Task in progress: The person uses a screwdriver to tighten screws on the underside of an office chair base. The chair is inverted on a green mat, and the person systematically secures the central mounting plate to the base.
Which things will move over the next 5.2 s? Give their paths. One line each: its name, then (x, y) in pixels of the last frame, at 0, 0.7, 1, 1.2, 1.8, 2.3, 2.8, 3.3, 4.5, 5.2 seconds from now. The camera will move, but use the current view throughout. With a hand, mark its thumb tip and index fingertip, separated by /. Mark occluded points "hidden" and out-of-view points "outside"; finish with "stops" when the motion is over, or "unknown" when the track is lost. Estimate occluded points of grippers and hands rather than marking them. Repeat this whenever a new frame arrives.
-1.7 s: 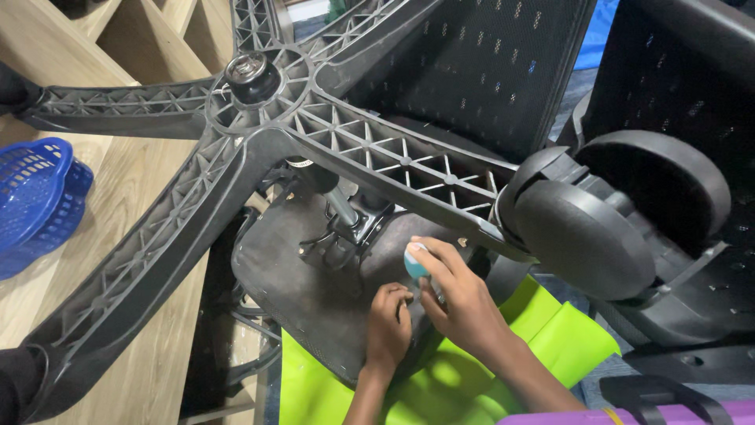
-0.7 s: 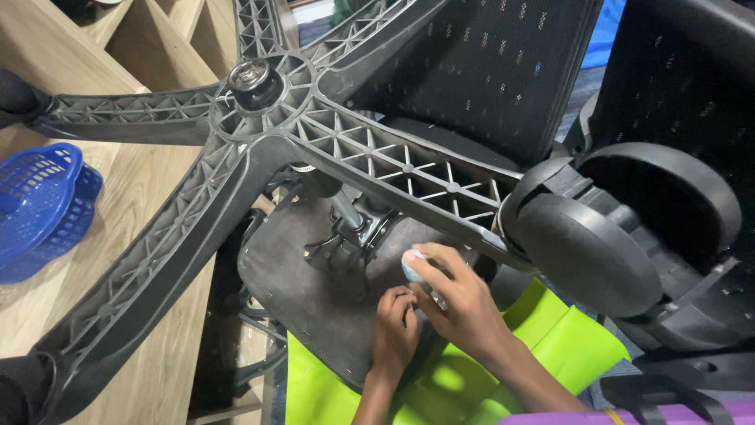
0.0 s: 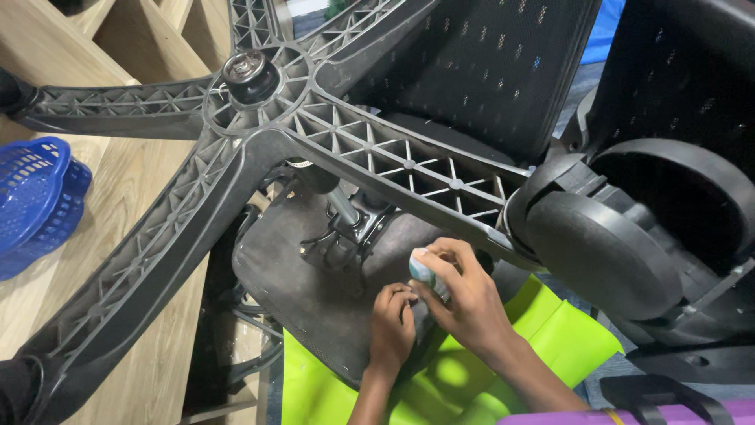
right hand: (418, 285)/(417, 250) (417, 292)/(415, 254) (411, 294)/(409, 258) (421, 290)/(411, 253) (416, 291)/(410, 260) stops

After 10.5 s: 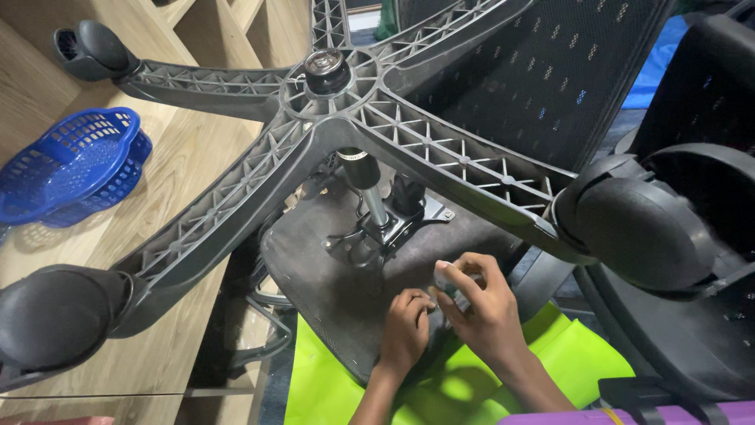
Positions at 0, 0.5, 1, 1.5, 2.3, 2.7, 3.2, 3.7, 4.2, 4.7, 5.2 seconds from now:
teal and white screwdriver: (446, 282) (448, 269) (449, 270) (435, 271) (428, 256) (437, 281) (449, 273) (462, 267) (459, 291) stops
left hand: (422, 311)/(430, 306) (450, 309)/(443, 289) (448, 306)/(445, 296) stops
right hand: (440, 292)/(440, 259) (447, 288)/(446, 257) (447, 292)/(446, 255) (443, 308)/(431, 291) (429, 293)/(421, 274) (419, 298)/(408, 271) (447, 290)/(445, 258) (464, 291)/(459, 273) (459, 284)/(470, 260) (455, 286)/(462, 262) (450, 285)/(479, 269)

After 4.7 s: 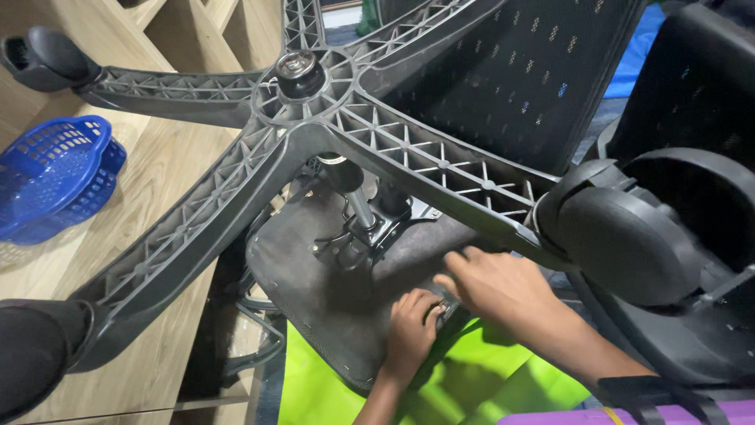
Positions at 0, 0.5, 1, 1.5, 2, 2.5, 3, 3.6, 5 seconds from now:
teal and white screwdriver: (449, 295) (450, 291) (449, 293) (446, 293) (450, 303) (432, 291) (437, 295) stops
right hand: (446, 290)/(452, 265) (441, 289)/(469, 270) (442, 285)/(474, 274) (438, 299)/(465, 287) (465, 316)/(442, 294) (432, 308)/(423, 285) (444, 304)/(432, 282) (452, 307)/(442, 296) (453, 295)/(438, 285)

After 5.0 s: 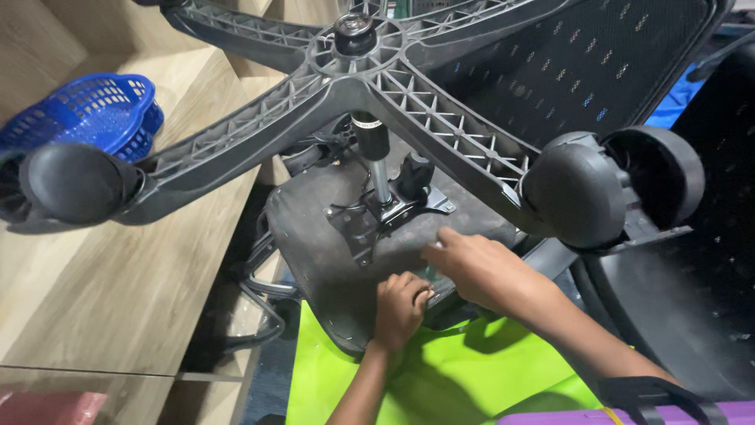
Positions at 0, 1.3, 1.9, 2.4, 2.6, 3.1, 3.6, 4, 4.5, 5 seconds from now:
teal and white screwdriver: (431, 269) (430, 274) (429, 275) (433, 273) (436, 275) (439, 271) (444, 268) (491, 267) (500, 279) (499, 277)
office chair seat with five-leg wheeled base: (375, 163) (375, 163) (375, 163) (375, 163) (375, 163) (375, 163) (375, 163) (375, 163) (376, 180) (385, 172)
left hand: (430, 292)/(430, 288) (428, 293)/(427, 291) (433, 295)/(425, 287) (428, 291)/(427, 290) (429, 290)/(427, 289) (430, 292)/(427, 287) (422, 291)/(422, 285) (439, 247)/(458, 227) (428, 199)/(495, 176) (331, 239)/(397, 213)
right hand: (450, 269)/(437, 258) (435, 274)/(437, 258) (443, 279)/(433, 266) (431, 275)/(436, 251) (463, 281)/(437, 267) (442, 279)/(455, 263) (438, 265)/(458, 245) (488, 269)/(505, 256) (497, 284)/(509, 275) (501, 284)/(515, 259)

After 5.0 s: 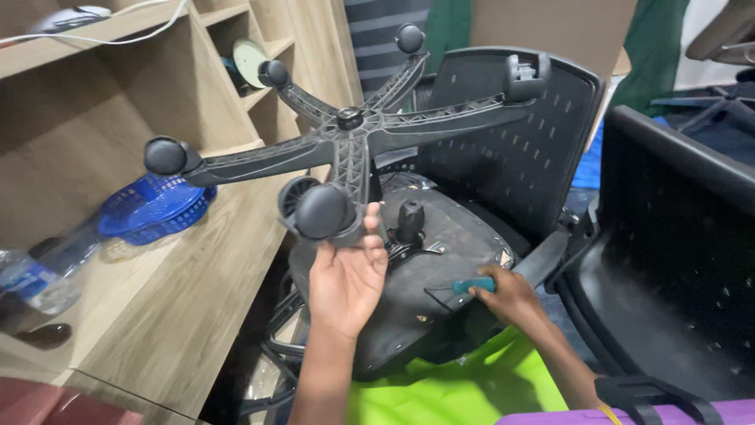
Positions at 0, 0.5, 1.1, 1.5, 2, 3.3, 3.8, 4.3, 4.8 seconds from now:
teal and white screwdriver: (472, 286) (503, 253) (499, 257) (493, 263) (488, 282) (491, 323) (526, 286) (547, 253) (513, 268)
office chair seat with five-leg wheeled base: (372, 207) (370, 209) (366, 211) (369, 208) (374, 193) (392, 198) (386, 202) (383, 191) (383, 191)
left hand: (327, 229)/(370, 211) (388, 279)/(399, 276) (425, 344)/(418, 299) (415, 340)/(414, 298) (397, 335)/(401, 296) (404, 334)/(417, 314) (428, 307)/(428, 300) (470, 310)/(474, 296) (481, 304)/(486, 296)
right hand: (473, 290)/(483, 271) (505, 244)/(528, 219) (495, 267)/(501, 256) (484, 272)/(494, 265) (475, 291)/(490, 282) (474, 332)/(488, 324) (503, 280)/(510, 270) (541, 237)/(556, 231) (503, 263)/(517, 239)

